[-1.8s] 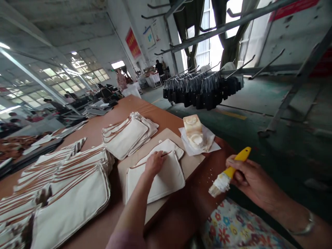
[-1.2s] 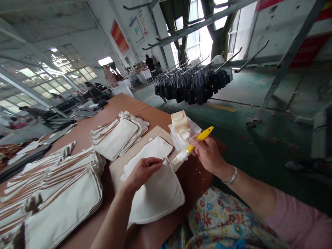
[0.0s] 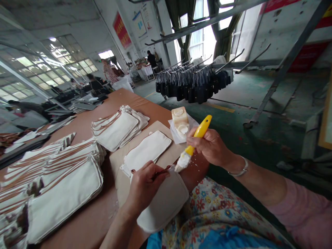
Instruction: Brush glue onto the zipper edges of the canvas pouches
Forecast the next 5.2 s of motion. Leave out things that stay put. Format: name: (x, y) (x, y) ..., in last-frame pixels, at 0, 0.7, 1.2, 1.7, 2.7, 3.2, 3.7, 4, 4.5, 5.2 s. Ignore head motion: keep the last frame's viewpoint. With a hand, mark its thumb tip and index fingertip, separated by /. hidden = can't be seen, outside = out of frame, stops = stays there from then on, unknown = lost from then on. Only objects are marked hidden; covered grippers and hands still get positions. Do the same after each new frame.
yellow-handled glue brush: (193, 145) (233, 117) (200, 146) (172, 142) (176, 151) (185, 151) (192, 151) (193, 147) (186, 123) (191, 127)
white canvas zipper pouch: (164, 203) (135, 156) (62, 199) (62, 199) (62, 199) (62, 199) hidden hidden hidden hidden
white canvas zipper pouch: (148, 151) (148, 151) (143, 188) (151, 195) (145, 186) (151, 198) (53, 206) (71, 194) stops
left hand: (166, 172)/(164, 175) (100, 121)/(122, 142) (143, 159)/(140, 162) (156, 166)/(159, 163) (161, 177)/(158, 177) (137, 189)/(133, 194) (62, 165)/(52, 173) (131, 145)/(128, 142) (151, 136)/(148, 139) unknown
right hand: (184, 140)/(188, 147) (235, 106)/(235, 115) (198, 138)/(201, 143) (170, 136)/(173, 140) (171, 146)/(175, 150) unknown

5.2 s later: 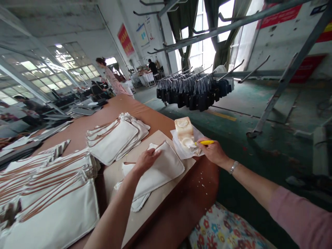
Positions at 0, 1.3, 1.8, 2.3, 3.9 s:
yellow-handled glue brush: (201, 144) (216, 157) (211, 179) (270, 159) (194, 166)
white canvas zipper pouch: hidden (155, 180) (155, 180) (155, 180) outside
right hand: (200, 144)/(199, 145) (214, 151)/(213, 158) (212, 163)/(213, 168) (266, 146)/(277, 160) (188, 160)/(190, 167)

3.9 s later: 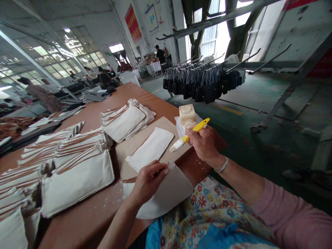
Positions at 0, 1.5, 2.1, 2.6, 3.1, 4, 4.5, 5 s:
yellow-handled glue brush: (189, 136) (204, 144) (203, 129) (198, 128) (191, 136) (234, 123) (200, 144) (180, 139)
white canvas zipper pouch: (163, 192) (80, 179) (80, 179) (80, 179) (80, 179) hidden hidden hidden
white canvas zipper pouch: (150, 150) (150, 150) (158, 163) (176, 185) (179, 186) (79, 193) stops
white canvas zipper pouch: hidden hidden hidden hidden hidden (140, 184) (152, 190) (168, 189)
right hand: (184, 130)/(186, 137) (202, 137)/(204, 140) (202, 123)/(205, 128) (193, 123)/(192, 129) (190, 129)/(193, 135) (235, 115)/(236, 121) (198, 137)/(201, 142) (179, 132)/(181, 137)

